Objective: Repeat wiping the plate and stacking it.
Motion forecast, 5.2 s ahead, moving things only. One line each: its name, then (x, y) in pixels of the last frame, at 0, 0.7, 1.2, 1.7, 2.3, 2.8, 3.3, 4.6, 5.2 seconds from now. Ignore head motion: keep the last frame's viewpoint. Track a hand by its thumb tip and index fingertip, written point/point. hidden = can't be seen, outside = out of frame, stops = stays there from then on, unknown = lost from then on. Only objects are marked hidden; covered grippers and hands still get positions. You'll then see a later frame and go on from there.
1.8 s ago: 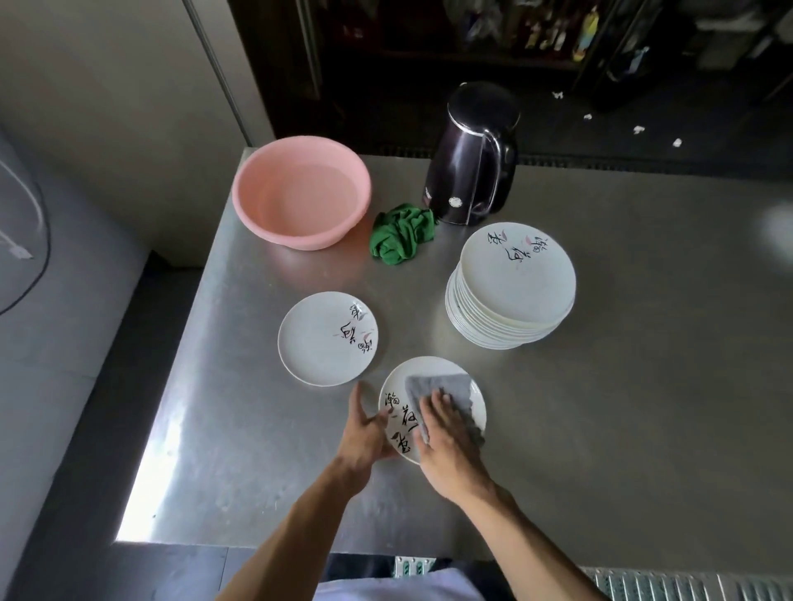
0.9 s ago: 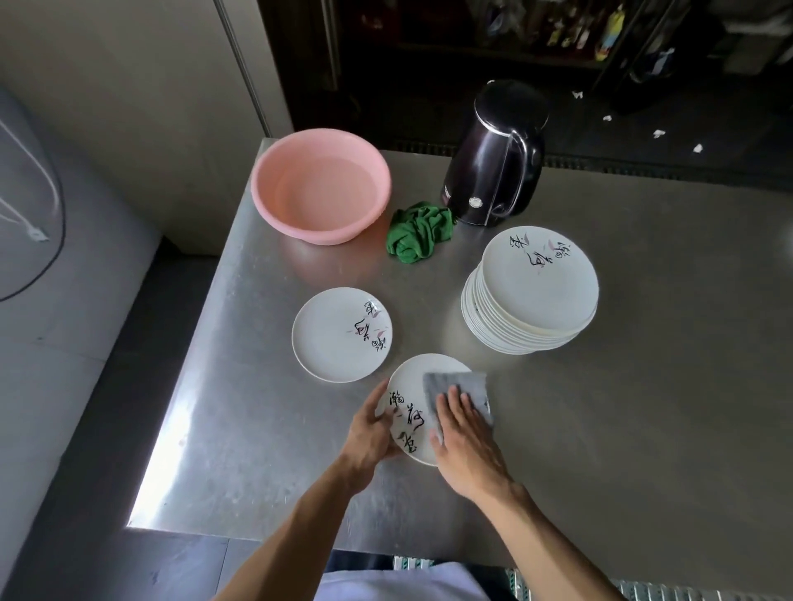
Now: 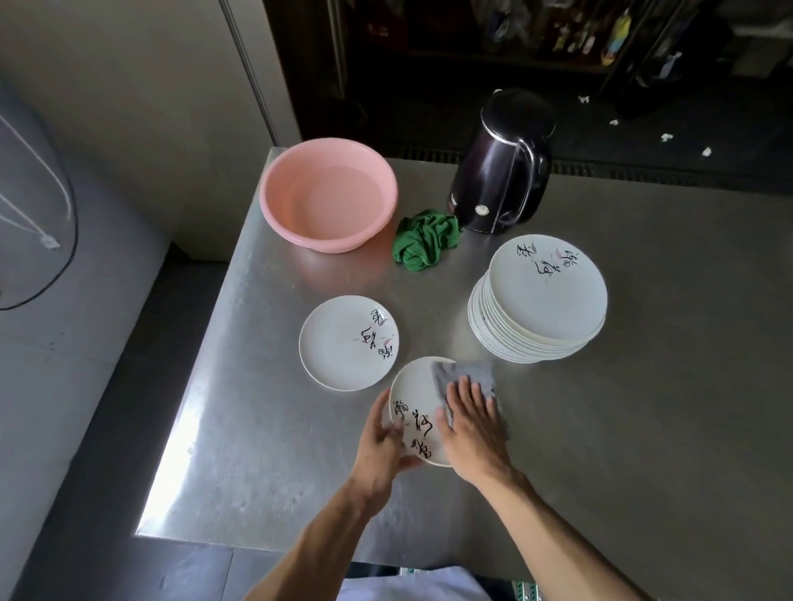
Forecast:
white plate with black calligraphy: (439, 410) (450, 429) (455, 425) (450, 426) (457, 420) (473, 430) (469, 430) (457, 430) (434, 413)
grey wiping cloth: (463, 383) (417, 392) (432, 384) (459, 384) (432, 380) (420, 385) (428, 385) (425, 385) (485, 402)
left hand: (403, 423)/(398, 393) (420, 444)/(421, 398) (420, 450)/(409, 425) (420, 447)/(412, 413) (438, 431)/(429, 401) (436, 421)/(428, 412) (430, 431)/(437, 410) (422, 423)/(410, 422) (405, 417)/(418, 388)
right hand: (442, 404)/(453, 378) (414, 425)/(412, 393) (425, 409)/(429, 384) (439, 408)/(447, 385) (421, 410)/(425, 386) (421, 409)/(419, 388) (430, 412)/(433, 390) (425, 422)/(423, 389) (467, 430)/(477, 402)

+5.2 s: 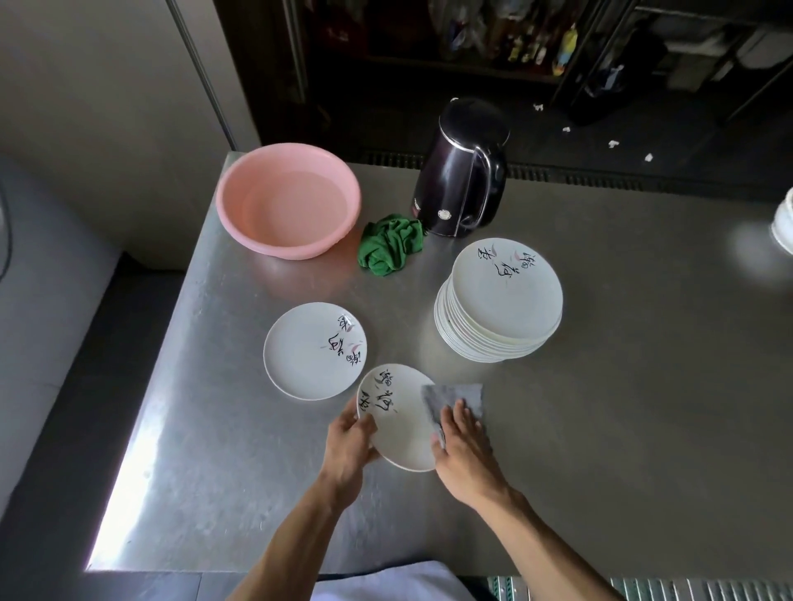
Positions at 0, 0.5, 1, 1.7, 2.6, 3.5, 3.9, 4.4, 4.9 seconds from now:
white plate with black calligraphy: (404, 418) (416, 375) (426, 414) (413, 427) (403, 418) (414, 419) (424, 426) (428, 430) (418, 449)
grey wiping cloth: (454, 403) (431, 401) (485, 419) (437, 402) (427, 414) (442, 375) (385, 383) (398, 383) (408, 379)
left hand: (374, 424)/(387, 394) (378, 376)/(384, 369) (375, 400)/(394, 401) (371, 405)/(389, 407) (360, 404)/(379, 407) (391, 413)/(401, 420) (403, 419)/(416, 401) (407, 431)/(418, 420) (405, 435)/(418, 412)
right hand: (436, 432)/(446, 404) (433, 402)/(421, 383) (487, 401)/(476, 403) (420, 429)/(437, 396) (401, 453)/(408, 412) (432, 387)/(440, 361) (389, 417)/(378, 388) (392, 414)/(384, 388) (412, 411)/(405, 384)

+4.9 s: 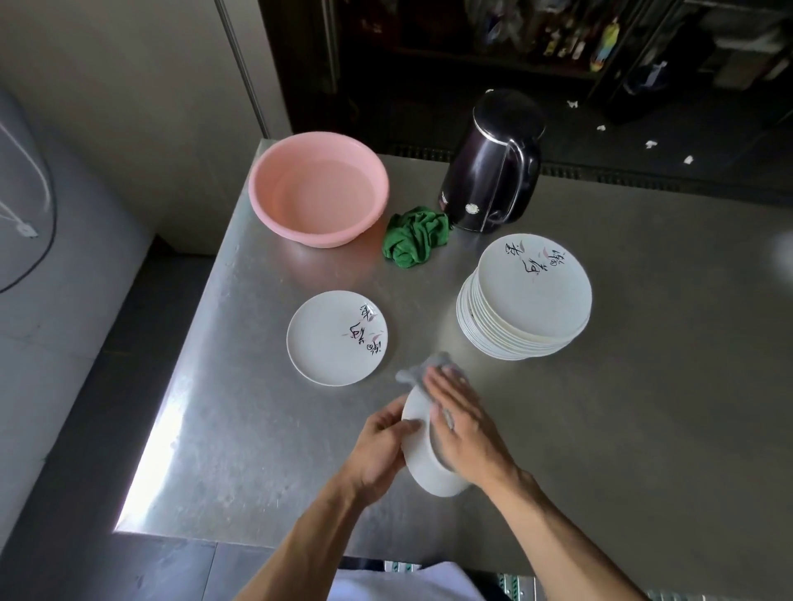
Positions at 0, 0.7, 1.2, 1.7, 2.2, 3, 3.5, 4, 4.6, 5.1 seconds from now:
white plate with black calligraphy: (435, 440) (446, 422) (455, 416) (444, 424) (434, 431) (449, 432) (424, 385) (477, 419) (518, 423) (473, 408)
grey wiping cloth: (429, 371) (411, 370) (404, 377) (401, 386) (432, 375) (425, 371) (447, 386) (531, 417) (499, 422) (480, 412)
left hand: (423, 425)/(437, 404) (432, 413)/(441, 397) (431, 423)/(443, 403) (427, 420)/(435, 406) (433, 421)/(439, 403) (432, 427)/(442, 402) (416, 390)/(425, 370) (427, 401)/(442, 402) (458, 426)/(475, 409) (415, 416)/(416, 391)
right hand: (431, 403)/(425, 376) (419, 400)/(414, 372) (414, 412)/(403, 384) (415, 412)/(407, 380) (439, 401)/(439, 369) (420, 413)/(419, 378) (425, 433)/(442, 391) (521, 397)/(524, 422) (491, 467)/(470, 431) (479, 469)/(455, 435)

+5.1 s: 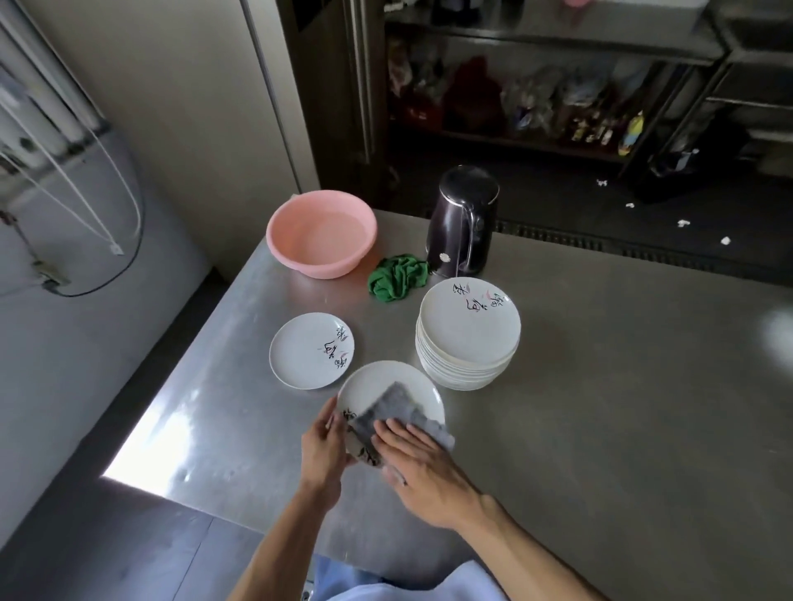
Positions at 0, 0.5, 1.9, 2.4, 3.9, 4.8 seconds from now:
white plate with black calligraphy: (390, 411) (353, 372) (471, 319) stops
white plate with black calligraphy: (311, 351) (311, 351) (311, 351) (315, 352) (414, 452) (412, 443)
grey wiping cloth: (399, 418) (419, 447) (409, 423) (363, 335) (442, 448) (440, 451)
left hand: (342, 411)/(349, 393) (302, 369)/(302, 352) (423, 319)/(421, 323) (281, 374)/(280, 371) (375, 454)/(381, 431) (381, 429)/(385, 415)
right hand: (386, 465)/(375, 435) (432, 425)/(431, 442) (411, 408)/(409, 419) (357, 344)/(360, 329) (412, 481)/(418, 443) (400, 491)/(422, 441)

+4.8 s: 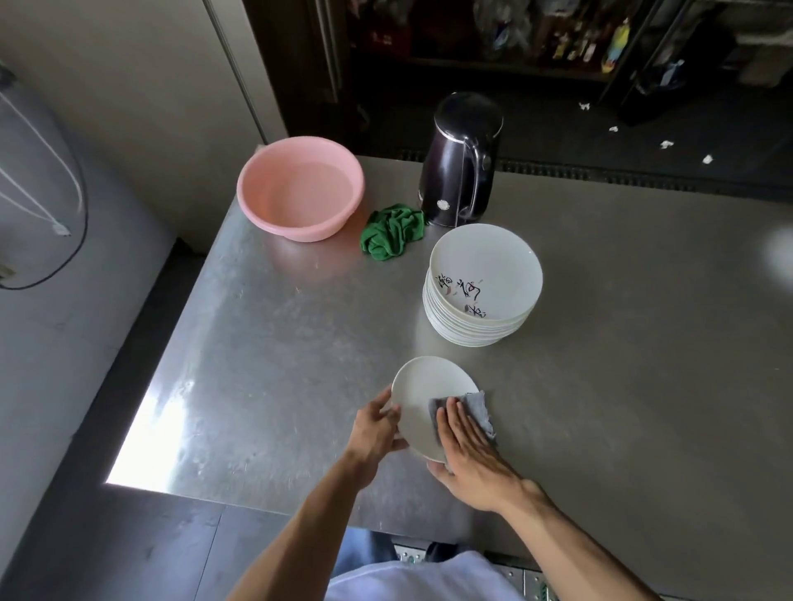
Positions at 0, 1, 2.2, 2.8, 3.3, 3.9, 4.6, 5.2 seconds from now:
white plate with black calligraphy: (435, 408) (444, 438) (426, 439) (419, 428) (397, 412) (396, 428) (404, 429) (394, 423)
grey wiping cloth: (465, 413) (440, 401) (406, 404) (455, 397) (439, 389) (390, 386) stops
left hand: (404, 400)/(404, 383) (405, 433)/(409, 410) (384, 445)/(397, 405) (382, 432)/(381, 406) (372, 424)/(377, 404) (371, 430)/(385, 395) (374, 431)/(391, 407) (362, 419)/(357, 410)
right hand: (429, 457)/(445, 404) (429, 429)/(426, 398) (403, 432)/(393, 402) (433, 413)/(440, 388) (416, 406)/(422, 380) (391, 418)/(387, 386) (390, 417)/(386, 389) (397, 414)/(392, 384)

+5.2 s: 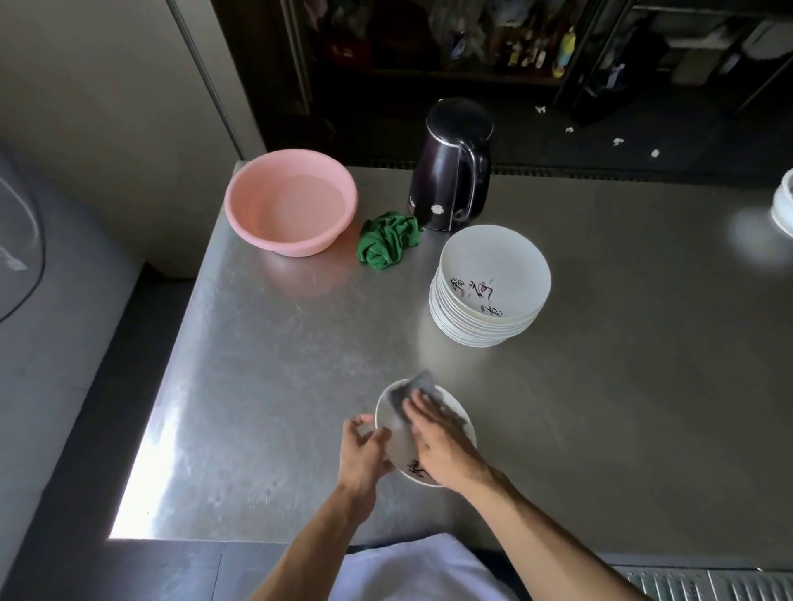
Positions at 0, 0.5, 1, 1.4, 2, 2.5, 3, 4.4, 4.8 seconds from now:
white plate with black calligraphy: (425, 432) (400, 416) (401, 383) (394, 395) (389, 418) (388, 415) (395, 412) (408, 420) (412, 410)
grey wiping cloth: (414, 393) (446, 399) (408, 395) (447, 405) (445, 386) (395, 416) (393, 396) (365, 384) (368, 380)
left hand: (387, 432)/(380, 423) (370, 417)/(379, 391) (383, 395)/(378, 362) (362, 399)/(380, 401) (347, 410)/(354, 419) (345, 408)/(355, 415) (354, 405)/(365, 410) (381, 412)/(396, 402) (387, 418)/(396, 401)
right hand: (419, 423)/(409, 393) (437, 430)/(436, 397) (408, 427)/(396, 390) (428, 389)/(424, 380) (447, 392)/(444, 368) (389, 465)/(385, 417) (384, 447)/(377, 398) (375, 408)/(363, 380) (374, 414)/(362, 386)

